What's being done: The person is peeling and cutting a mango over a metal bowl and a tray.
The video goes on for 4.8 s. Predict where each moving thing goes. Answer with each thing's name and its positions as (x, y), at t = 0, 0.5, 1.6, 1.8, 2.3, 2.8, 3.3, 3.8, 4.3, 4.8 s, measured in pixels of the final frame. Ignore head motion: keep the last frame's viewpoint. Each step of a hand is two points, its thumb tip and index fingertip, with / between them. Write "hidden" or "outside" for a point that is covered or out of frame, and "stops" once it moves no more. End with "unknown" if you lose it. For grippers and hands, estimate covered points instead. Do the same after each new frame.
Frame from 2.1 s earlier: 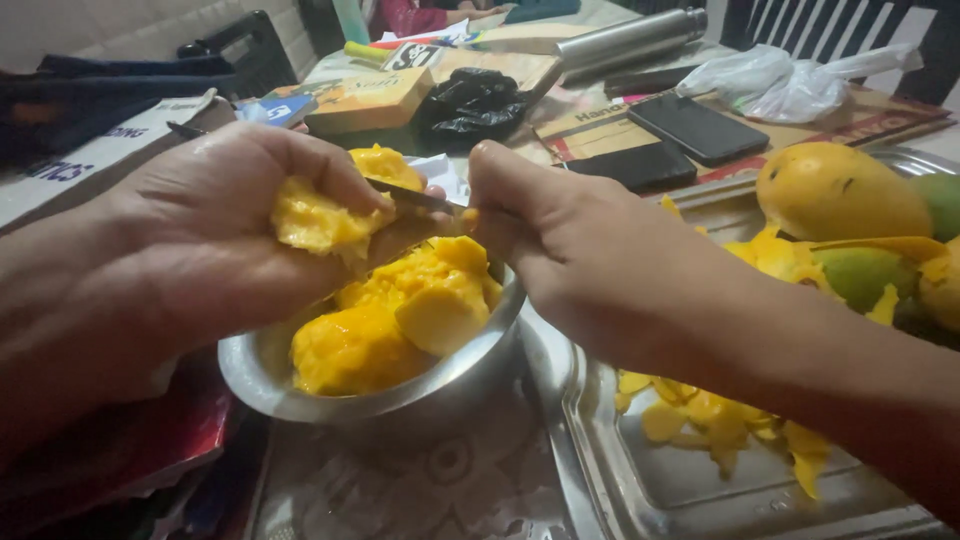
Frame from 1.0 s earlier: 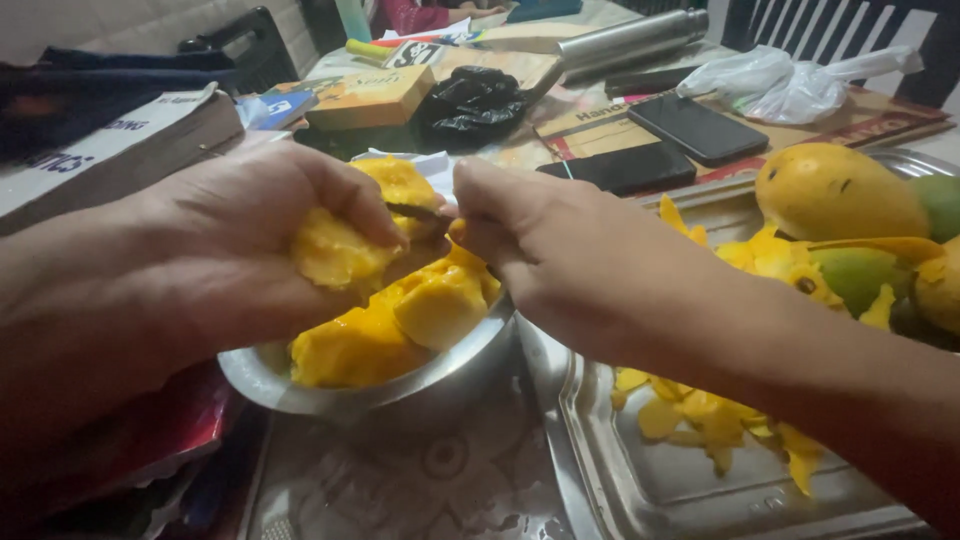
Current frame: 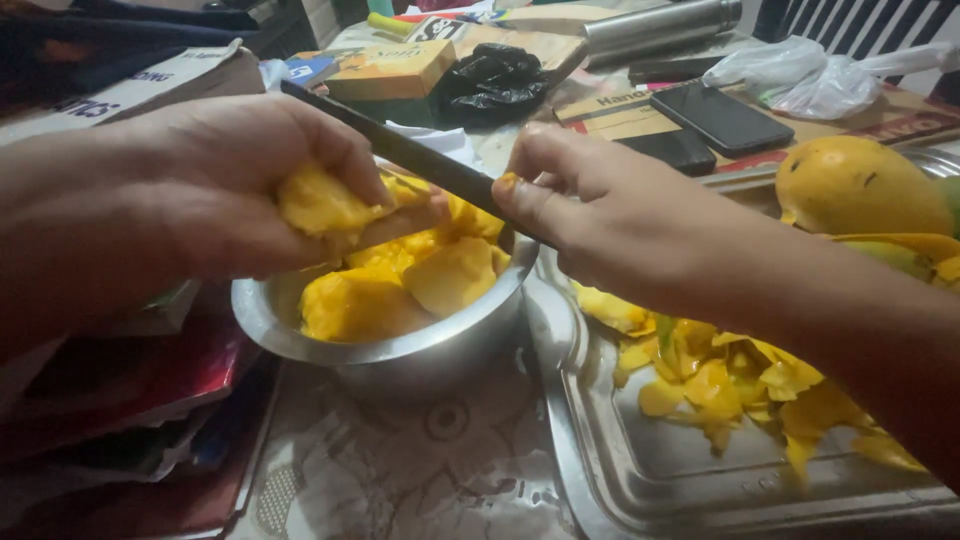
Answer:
dark-bladed kitchen knife: (450, 175) (438, 150) (467, 160) (459, 161) (419, 160) (428, 146) (437, 139) (441, 143) (442, 138) (449, 140)
peeled yellow mango: (342, 202) (344, 152) (354, 167) (351, 177) (379, 195) (379, 180) (366, 169) (376, 163) stops
left hand: (388, 178)/(406, 191) (385, 117)/(420, 131) (379, 125)/(391, 177) (380, 145)/(396, 172) (394, 201)/(463, 156) (414, 181)/(477, 125) (417, 146)/(466, 110) (416, 142)/(464, 119) (412, 135)/(474, 95) (417, 147)/(473, 118)
right hand: (493, 193)/(515, 212) (483, 179)/(497, 204) (514, 186)/(531, 190) (495, 182)/(510, 214) (460, 178)/(454, 167) (476, 175)/(492, 181) (492, 175)/(502, 181) (495, 181)/(520, 185) stops

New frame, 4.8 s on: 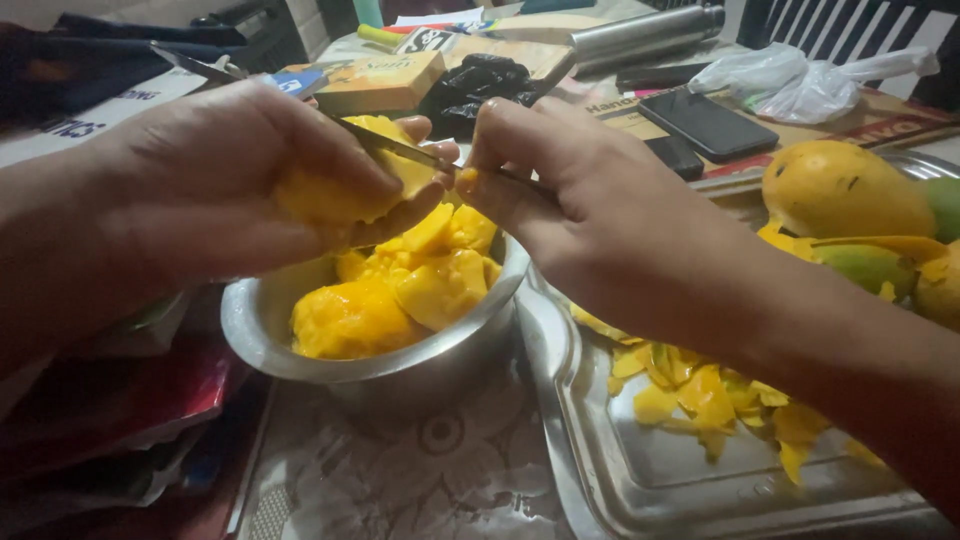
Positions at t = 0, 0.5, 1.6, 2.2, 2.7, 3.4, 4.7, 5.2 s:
dark-bladed kitchen knife: (420, 158) (434, 176) (402, 172) (418, 185) (447, 182) (400, 214) (438, 223) (426, 231)
peeled yellow mango: (353, 180) (345, 198) (332, 206) (359, 228) (354, 219) (371, 227) (376, 230) (384, 253)
left hand: (388, 164)/(447, 134) (397, 175)/(433, 166) (388, 186)/(410, 182) (365, 224)/(411, 186) (357, 205)/(390, 192) (318, 206)/(351, 212) (319, 171)/(351, 157) (282, 192)/(337, 169)
right hand: (467, 195)/(493, 197) (481, 193)/(507, 194) (458, 191)/(453, 218) (462, 196)/(468, 224) (490, 189)/(492, 216) (480, 247)/(473, 226) (481, 248)/(501, 245) (473, 254)/(485, 241)

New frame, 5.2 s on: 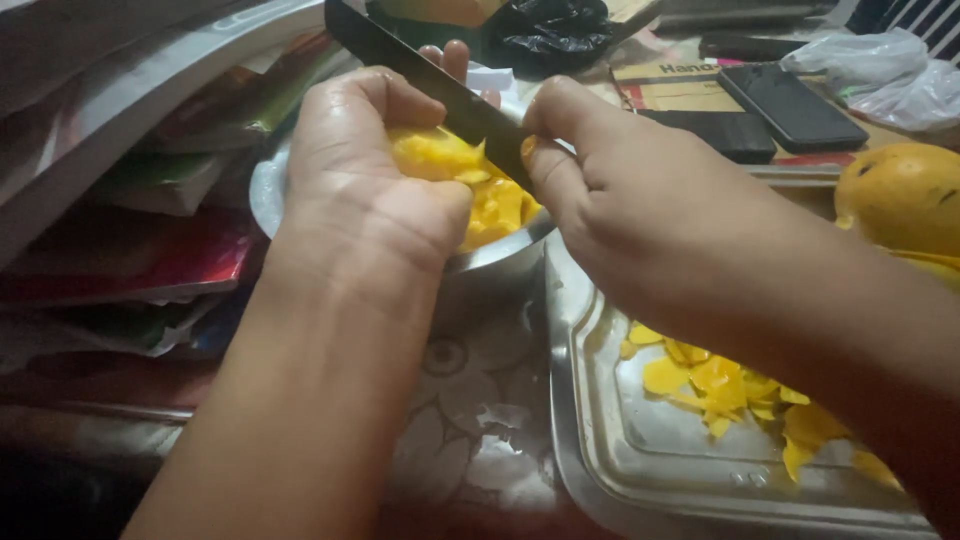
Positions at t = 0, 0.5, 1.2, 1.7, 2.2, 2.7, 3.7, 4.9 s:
dark-bladed kitchen knife: (487, 129) (498, 105) (480, 124) (522, 99) (496, 111) (475, 117) (498, 100) (511, 107)
peeled yellow mango: (435, 156) (428, 140) (431, 154) (404, 142) (405, 138) (401, 153) (415, 163) (419, 121)
left hand: (353, 69)/(408, 60) (336, 70)/(414, 52) (405, 59)/(455, 84) (403, 123)/(413, 59) (358, 106)/(424, 84) (406, 120)/(436, 92) (418, 186)/(418, 121) (390, 128)/(442, 91)
right hand: (528, 158)/(539, 155) (555, 138)/(548, 139) (545, 171)/(541, 160) (582, 132)/(584, 114) (549, 155)/(546, 158) (548, 165)/(534, 156) (571, 127)/(576, 123) (560, 145)/(567, 150)

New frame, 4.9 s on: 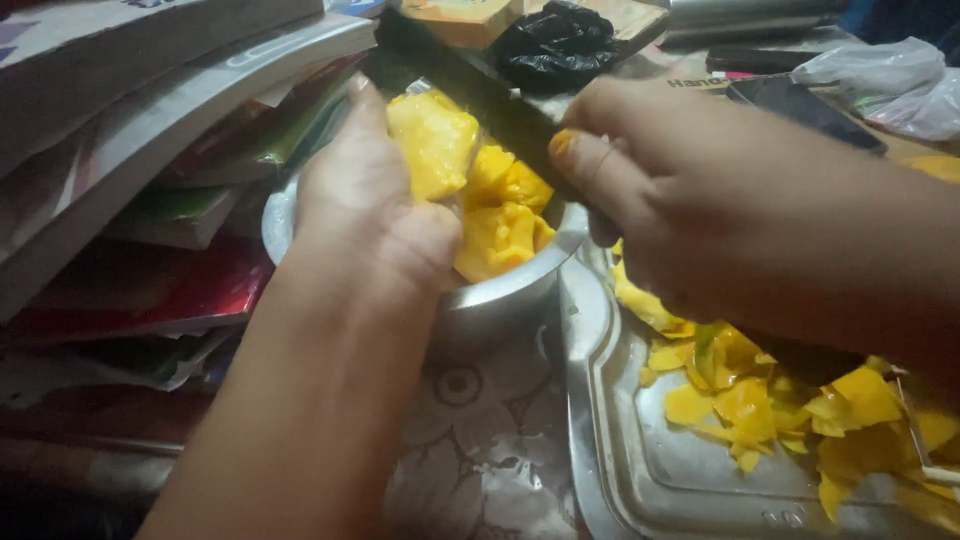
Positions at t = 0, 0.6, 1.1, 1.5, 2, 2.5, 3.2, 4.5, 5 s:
dark-bladed kitchen knife: (518, 127) (490, 143) (489, 151) (529, 94) (509, 105) (524, 141) (495, 142) (478, 112) (487, 146)
peeled yellow mango: (432, 143) (419, 154) (418, 156) (415, 135) (417, 121) (408, 105) (433, 168) (434, 174) (421, 170)
left hand: (406, 150)/(452, 114) (316, 80)/(415, 72) (323, 85)/(408, 95) (337, 93)/(409, 101) (365, 85)/(423, 96) (391, 66)/(435, 82) (429, 119)/(419, 122) (366, 242)/(398, 215) (374, 251)/(405, 231)
right hand: (564, 162)/(570, 166) (527, 186)/(565, 191) (540, 195)/(563, 198) (574, 146)/(574, 158) (566, 162)/(564, 132) (582, 192)/(579, 159) (555, 194)/(546, 160) (556, 157)/(558, 139) (557, 210)/(541, 185)

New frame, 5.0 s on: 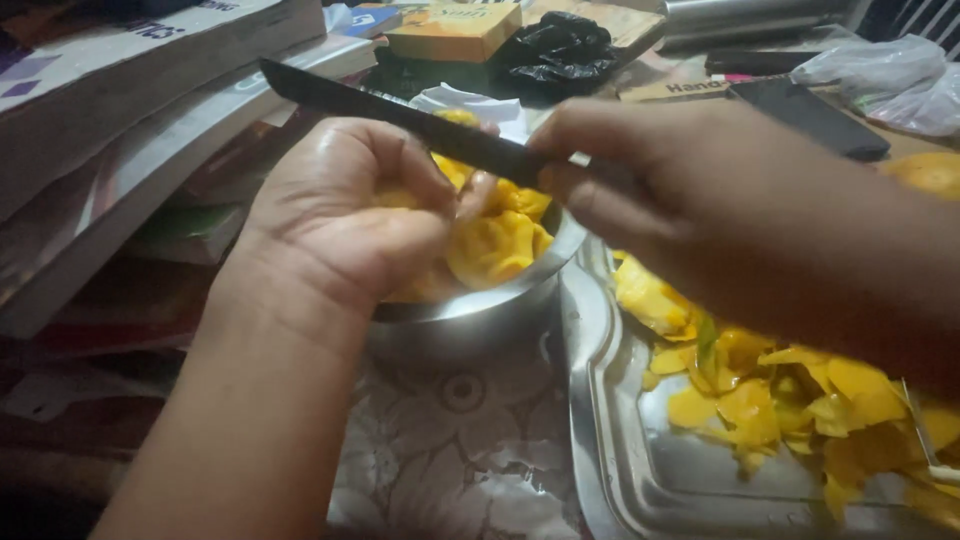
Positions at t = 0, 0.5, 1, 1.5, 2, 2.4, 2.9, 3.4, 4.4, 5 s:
dark-bladed kitchen knife: (489, 152) (511, 145) (510, 133) (514, 127) (515, 91) (527, 107) (515, 131) (494, 137) (506, 137) (517, 134)
peeled yellow mango: (427, 177) (424, 163) (430, 156) (427, 151) (409, 148) (391, 143) (414, 156) (407, 166) stops
left hand: (384, 257)/(414, 236) (384, 261)/(417, 242) (410, 276)/(444, 257) (396, 280)/(433, 262) (319, 136)/(412, 119) (325, 127)/(422, 111) (352, 109)/(428, 72) (372, 115)/(402, 84) (391, 154)/(396, 143) (365, 118)/(411, 126)
right hand: (558, 212)/(543, 188) (571, 189)/(556, 150) (567, 188)/(559, 148) (571, 175)/(570, 137) (585, 132)/(573, 102) (606, 165)/(584, 155) (586, 171)/(572, 141) (565, 187)/(544, 163) (572, 178)/(569, 158) (574, 171)/(577, 152)

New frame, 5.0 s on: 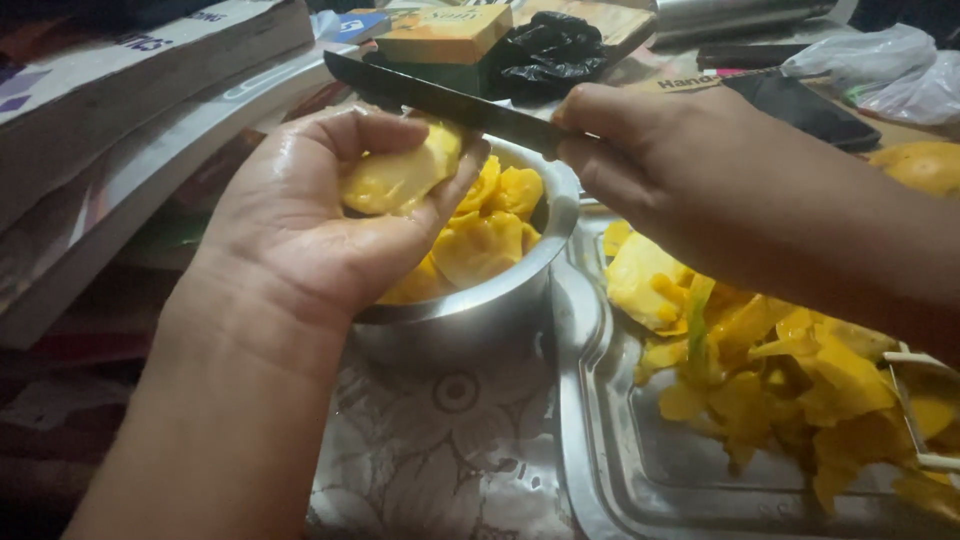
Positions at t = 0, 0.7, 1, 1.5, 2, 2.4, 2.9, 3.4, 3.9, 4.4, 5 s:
dark-bladed kitchen knife: (513, 127) (537, 48) (512, 103) (474, 102) (504, 142) (485, 149) (486, 142) (505, 108) (497, 132) (493, 142) (486, 128)
peeled yellow mango: (402, 168) (370, 148) (411, 157) (411, 187) (413, 215) (403, 180) (415, 155) (404, 146) (405, 159) (416, 186) (393, 167)
left hand: (364, 117)/(410, 124) (318, 45)/(421, 64) (416, 102)/(422, 78) (464, 164)/(456, 126) (463, 195)/(470, 160) (411, 157)/(430, 94) (362, 93)/(456, 80) (363, 117)/(402, 74) (403, 106)/(478, 77) (449, 231)/(440, 158) (415, 201)/(402, 149)
right hand: (569, 162)/(572, 143) (606, 84)/(581, 105) (573, 133)/(554, 146) (546, 131)/(527, 131) (538, 156)/(544, 182) (552, 189)/(536, 187) (543, 175)/(517, 189) (541, 133)/(529, 160) (551, 165)/(538, 140) (557, 176)/(545, 136) (547, 168)/(540, 140)

